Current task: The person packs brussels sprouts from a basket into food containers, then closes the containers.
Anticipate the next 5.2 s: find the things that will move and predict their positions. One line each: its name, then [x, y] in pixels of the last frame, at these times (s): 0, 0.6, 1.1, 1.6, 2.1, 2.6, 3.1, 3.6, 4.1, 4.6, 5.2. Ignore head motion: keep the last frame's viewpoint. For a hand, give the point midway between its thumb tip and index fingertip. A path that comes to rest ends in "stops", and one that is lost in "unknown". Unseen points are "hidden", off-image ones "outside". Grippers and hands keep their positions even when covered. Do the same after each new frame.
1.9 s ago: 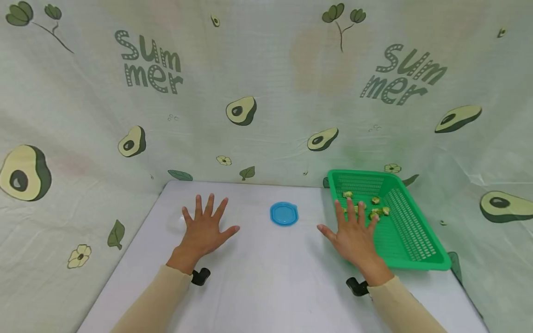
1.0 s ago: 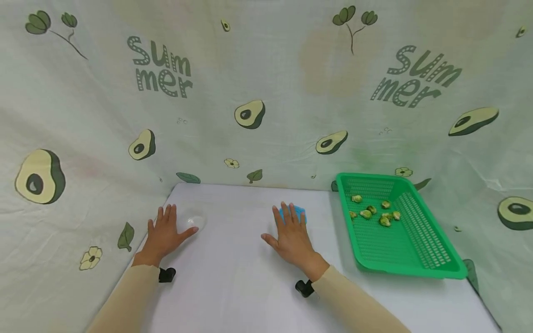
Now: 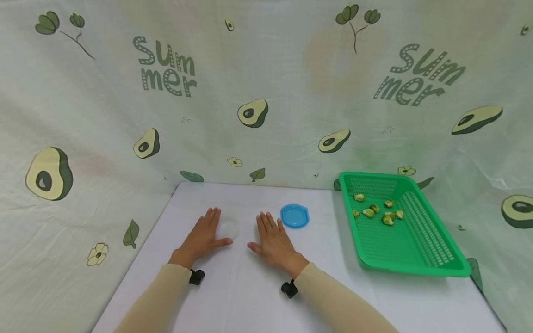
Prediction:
clear plastic food container: [227, 228] [261, 240] [270, 245] [285, 255] stops
left hand: [224, 228] [258, 243] [266, 247] [280, 257] unknown

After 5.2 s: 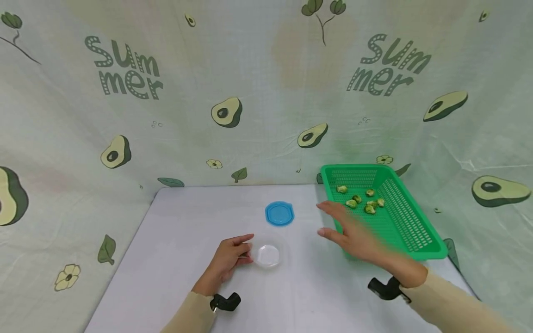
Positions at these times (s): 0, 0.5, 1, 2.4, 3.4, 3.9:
right hand: [321, 220] [358, 183] [349, 190] [343, 215] [346, 217] [350, 210]

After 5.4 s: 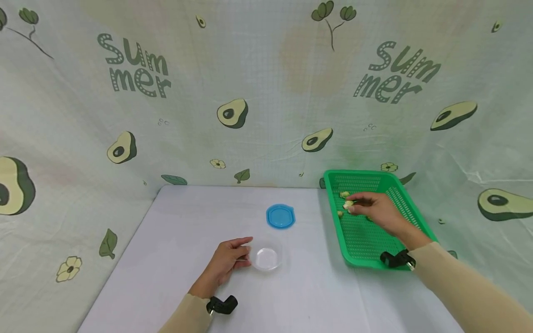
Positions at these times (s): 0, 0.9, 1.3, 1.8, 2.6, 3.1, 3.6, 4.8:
pale green brussels sprout: [348, 205] [320, 214] [308, 221] [280, 236] [263, 243] [261, 245] [261, 245] [275, 255]
right hand: [352, 206] [324, 216] [310, 224] [281, 239] [263, 245] [260, 247] [260, 248] [263, 242]

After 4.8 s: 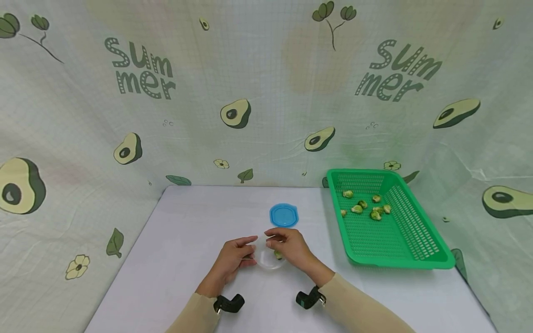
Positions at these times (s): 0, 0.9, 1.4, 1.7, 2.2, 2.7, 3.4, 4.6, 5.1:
round green brussels sprout: [376, 216] [376, 216] [376, 216] [376, 216] [376, 216] [376, 216] [376, 216] [364, 215] [366, 217]
right hand: [266, 241] [273, 233] [306, 213] [342, 189] [370, 188] [378, 199] [379, 213] [371, 216] [370, 220]

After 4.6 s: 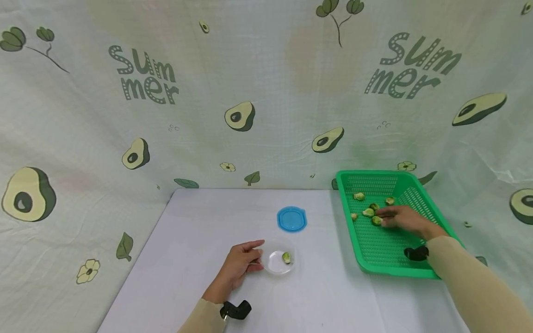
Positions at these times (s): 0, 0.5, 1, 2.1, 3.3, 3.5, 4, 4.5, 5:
round green brussels sprout: [376, 220] [378, 222] [375, 217] [374, 206] [350, 207] [341, 209] [316, 220] [294, 232] [282, 242]
right hand: [384, 220] [383, 224] [379, 219] [380, 207] [357, 209] [349, 211] [321, 224] [298, 236] [284, 245]

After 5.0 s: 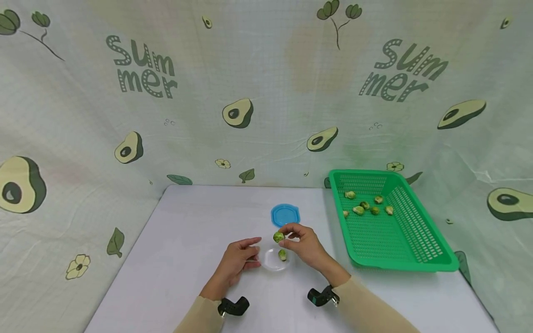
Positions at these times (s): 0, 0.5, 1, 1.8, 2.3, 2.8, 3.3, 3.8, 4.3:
round green brussels sprout: [278, 237] [274, 241] [270, 244] [270, 244] [269, 247] [272, 258] stops
right hand: [280, 240] [275, 244] [271, 247] [269, 248] [269, 250] [271, 249] [274, 242] [282, 233] [308, 216]

